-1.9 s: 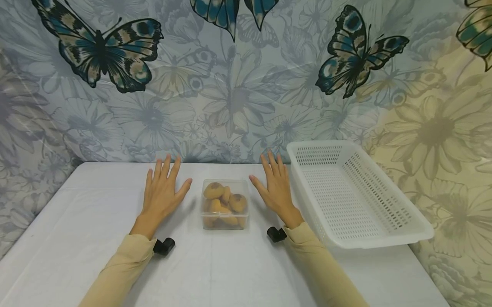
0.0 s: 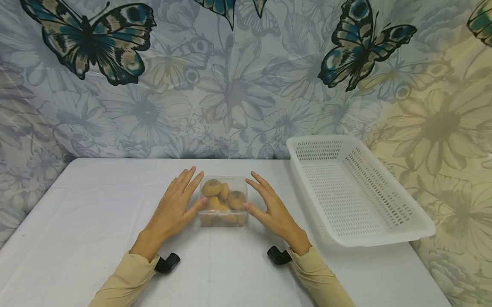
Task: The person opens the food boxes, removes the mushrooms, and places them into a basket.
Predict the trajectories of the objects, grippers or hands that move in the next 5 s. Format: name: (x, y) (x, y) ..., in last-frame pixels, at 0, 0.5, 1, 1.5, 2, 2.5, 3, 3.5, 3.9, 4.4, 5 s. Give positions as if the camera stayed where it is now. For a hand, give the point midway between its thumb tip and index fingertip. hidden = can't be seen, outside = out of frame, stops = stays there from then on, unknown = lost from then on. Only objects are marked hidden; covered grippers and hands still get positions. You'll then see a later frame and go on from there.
left hand: (210, 187) (220, 194) (226, 203) (228, 206) (228, 206) (229, 207) (231, 208) (232, 208) (235, 209) (233, 206) (233, 210)
right hand: (252, 192) (245, 202) (244, 203) stops

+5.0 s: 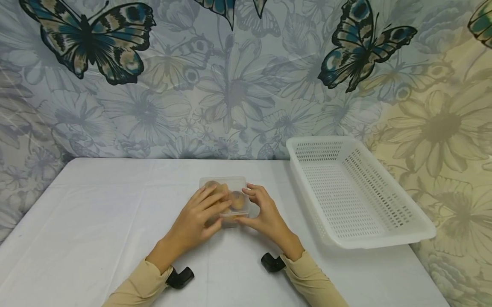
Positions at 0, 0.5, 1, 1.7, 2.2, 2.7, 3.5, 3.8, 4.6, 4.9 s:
left hand: (232, 211) (233, 212) (234, 212) (234, 212) (228, 204) (212, 191) (214, 189) (212, 190) (214, 196) (214, 196)

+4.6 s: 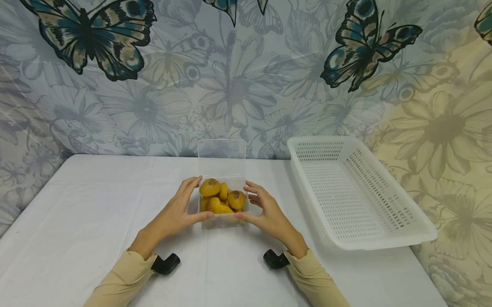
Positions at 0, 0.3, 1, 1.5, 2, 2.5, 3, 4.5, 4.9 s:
yellow mushroom with dark-spotted cap: (210, 188) (210, 188) (210, 188) (210, 188) (210, 188) (210, 188) (212, 188) (220, 183) (229, 177)
right hand: (246, 200) (246, 201) (247, 198) (241, 196) (227, 188) (214, 186) (212, 190) (226, 182) (234, 177)

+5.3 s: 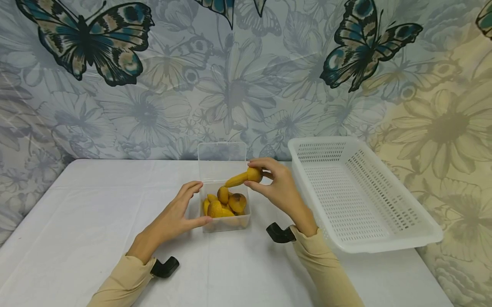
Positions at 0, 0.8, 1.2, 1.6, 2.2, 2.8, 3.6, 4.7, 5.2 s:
yellow mushroom with dark-spotted cap: (247, 177) (289, 180) (309, 185) (330, 193) (349, 203) (350, 211) (347, 226) (338, 225) (338, 225)
right hand: (254, 176) (297, 180) (319, 185) (340, 193) (358, 202) (359, 210) (354, 225) (342, 207) (325, 202)

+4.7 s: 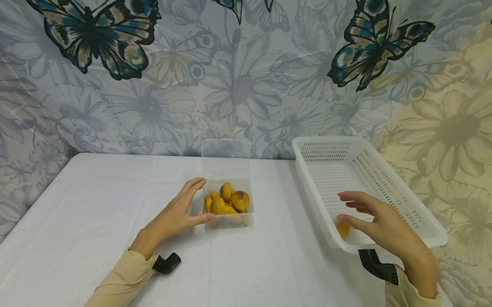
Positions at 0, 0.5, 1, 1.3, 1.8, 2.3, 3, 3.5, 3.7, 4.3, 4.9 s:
yellow mushroom with thick stem: (221, 206) (221, 206) (221, 206) (221, 206) (221, 206) (221, 206) (221, 206) (218, 206) (218, 205) (223, 194) (231, 183)
right hand: (347, 207) (330, 202) (312, 204) (298, 210) (270, 212) (246, 206) (223, 206) (219, 207) (218, 207) (224, 186) (239, 173)

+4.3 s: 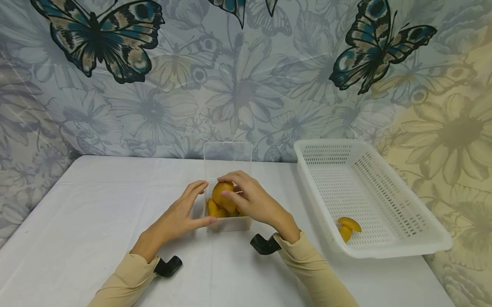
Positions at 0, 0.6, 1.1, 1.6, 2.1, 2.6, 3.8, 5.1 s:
yellow mushroom with thick stem: (225, 196) (233, 186) (250, 165) (273, 163) (305, 165) (331, 171) (336, 203) (334, 204)
right hand: (226, 189) (241, 176) (256, 159) (279, 157) (310, 160) (336, 168) (337, 203) (326, 191)

